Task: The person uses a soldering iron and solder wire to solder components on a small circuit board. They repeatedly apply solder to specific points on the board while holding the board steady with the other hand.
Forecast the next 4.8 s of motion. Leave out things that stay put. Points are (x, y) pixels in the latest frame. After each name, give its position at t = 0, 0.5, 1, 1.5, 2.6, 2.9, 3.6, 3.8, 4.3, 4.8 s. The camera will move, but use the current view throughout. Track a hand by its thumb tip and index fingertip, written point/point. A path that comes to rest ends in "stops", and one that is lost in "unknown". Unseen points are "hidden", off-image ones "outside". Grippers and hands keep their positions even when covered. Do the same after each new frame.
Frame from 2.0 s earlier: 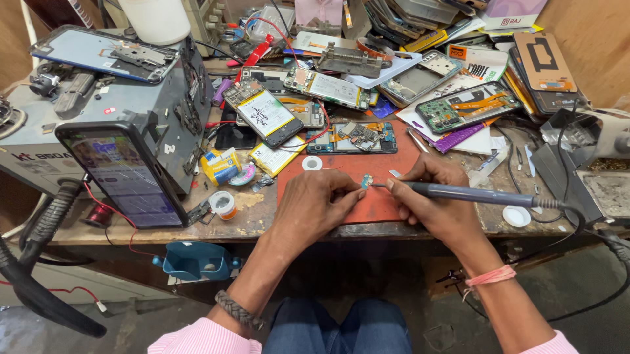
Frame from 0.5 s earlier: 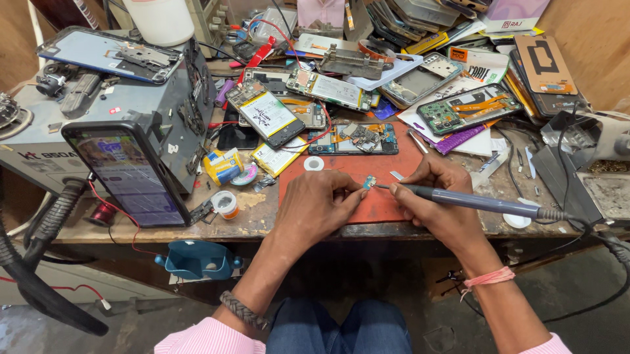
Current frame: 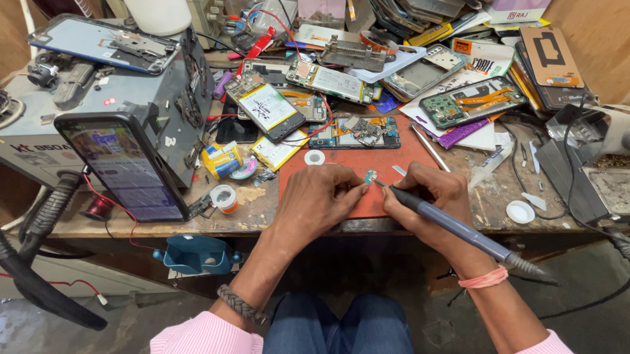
gray-blue soldering iron: (453, 225) (474, 194) (464, 202) (429, 236) (471, 162) (479, 163) (484, 190) (487, 188) (478, 188) (476, 185)
small teal circuit board: (370, 177) (370, 178) (369, 177) (368, 174) (368, 175) (369, 175) (380, 191) stops
white spool of solder wire: (314, 158) (314, 158) (314, 158) (314, 158) (314, 158) (314, 158) (314, 158) (310, 169) (311, 168) (328, 167)
left hand: (363, 188)/(356, 186) (362, 189)/(357, 187) (365, 186)/(358, 183) (361, 188)/(363, 180) (363, 189)/(363, 180) (361, 189)/(361, 181) (314, 165)/(303, 143) (322, 165)/(322, 146) (321, 170)/(313, 137) (355, 153)/(355, 135)
right hand: (386, 192)/(406, 196) (398, 176)/(411, 182) (392, 182)/(410, 190) (379, 195)/(397, 196) (403, 156)/(412, 171) (421, 146)/(429, 163) (420, 149)/(431, 152) (427, 148)/(434, 150) (417, 154)/(422, 153) (408, 156)/(408, 157)

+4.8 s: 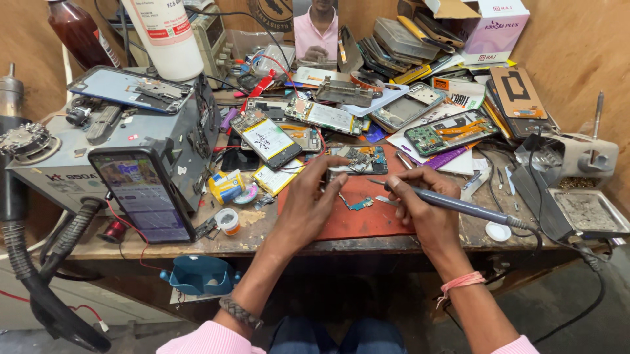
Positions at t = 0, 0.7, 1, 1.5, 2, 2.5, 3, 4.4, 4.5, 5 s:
gray-blue soldering iron: (453, 205) (452, 203) (446, 202) (434, 213) (441, 207) (452, 207) (449, 208) (460, 205) (459, 206) (453, 207)
white spool of solder wire: (321, 191) (342, 189) (340, 187) (348, 196) (336, 178) (349, 190) (340, 184) (334, 182) stops
left hand: (345, 177)/(345, 162) (345, 196)/(356, 172) (356, 193)/(349, 172) (359, 200)/(358, 180) (346, 182)/(340, 170) (350, 199)/(352, 182) (351, 190)/(342, 180) (342, 192)/(335, 176) (340, 195)/(335, 177) (337, 188)/(337, 164)
right hand: (392, 180)/(392, 181) (392, 183)/(396, 186) (392, 176)/(386, 170) (371, 200)/(374, 176) (387, 190)/(390, 169) (413, 175)/(409, 169) (403, 181)/(401, 172) (398, 196)/(398, 198) (397, 198)/(398, 199) (393, 198)/(393, 200)

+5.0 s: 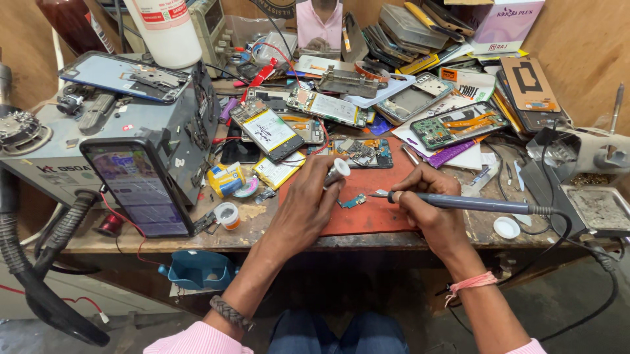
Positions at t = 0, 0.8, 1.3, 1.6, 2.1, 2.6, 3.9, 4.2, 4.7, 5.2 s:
gray-blue soldering iron: (461, 203) (452, 210) (452, 213) (452, 213) (451, 213) (450, 212) (452, 208) stops
white spool of solder wire: (337, 172) (344, 182) (347, 187) (349, 189) stops
left hand: (341, 182)/(341, 157) (341, 194)/(349, 174) (343, 198)/(353, 177) (343, 199)/(351, 177) (345, 199)/(354, 178) stops
right hand: (398, 193)/(398, 195) (388, 198)/(398, 194) (385, 208)/(399, 205) (385, 207)/(398, 204) (384, 208)/(396, 206) (384, 207)/(396, 205) stops

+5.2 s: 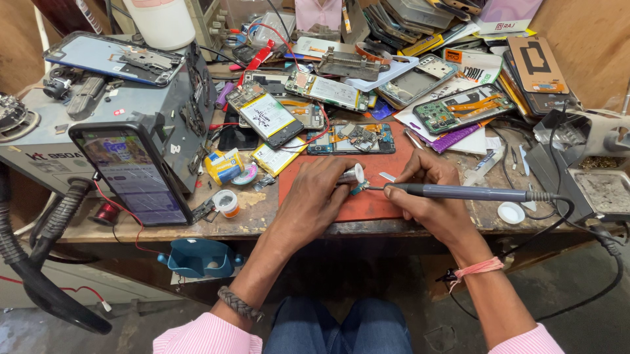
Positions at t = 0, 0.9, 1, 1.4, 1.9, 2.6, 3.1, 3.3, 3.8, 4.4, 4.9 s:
gray-blue soldering iron: (458, 192) (458, 192) (459, 192) (458, 191) (462, 191) (458, 191) (459, 191) (459, 191) (459, 192) (461, 187) (463, 175)
left hand: (347, 186)/(355, 168) (350, 187)/(356, 167) (351, 187)/(357, 166) (350, 188)/(357, 167) (348, 186)/(353, 164) (349, 186)/(356, 166) (351, 186)/(358, 166) (350, 187)/(359, 166) (351, 187)/(360, 167) (351, 187)/(358, 167) (346, 180)/(352, 152)
right hand: (388, 190)/(404, 186) (388, 190)/(403, 187) (387, 189)/(402, 186) (387, 189)/(404, 186) (392, 185)/(407, 183) (389, 185)/(404, 185) (389, 184)/(405, 185) (389, 185)/(405, 185) (390, 185)/(406, 185) (394, 176)/(405, 171) (399, 171)/(402, 168)

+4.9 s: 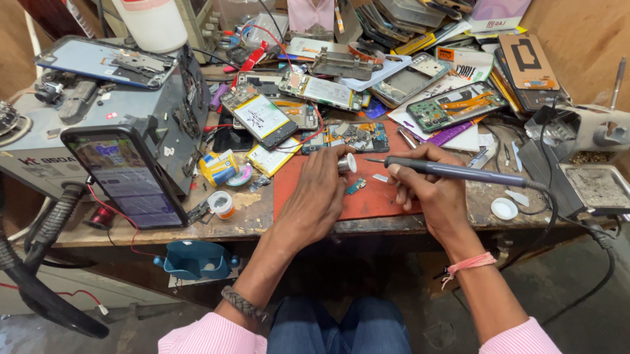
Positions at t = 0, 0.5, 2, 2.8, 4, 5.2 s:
white spool of solder wire: (346, 164) (351, 167) (356, 174) stops
left hand: (341, 179)/(347, 151) (345, 182)/(352, 162) (346, 187)/(356, 168) stops

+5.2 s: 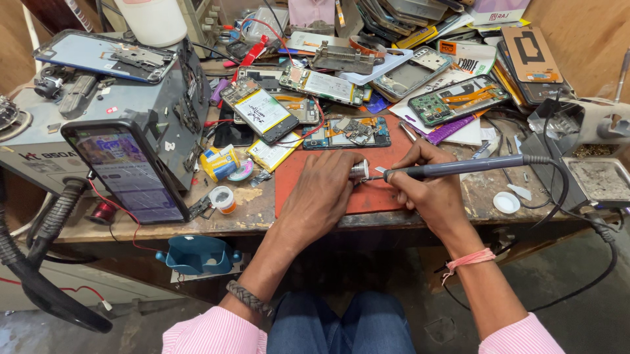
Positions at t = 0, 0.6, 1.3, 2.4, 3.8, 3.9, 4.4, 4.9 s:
white spool of solder wire: (359, 170) (359, 170) (358, 168) (342, 162) (345, 164) stops
left hand: (350, 182)/(359, 163) (350, 182)/(359, 162) (347, 182)/(356, 160) (353, 171)/(345, 152) (358, 185)/(348, 157) stops

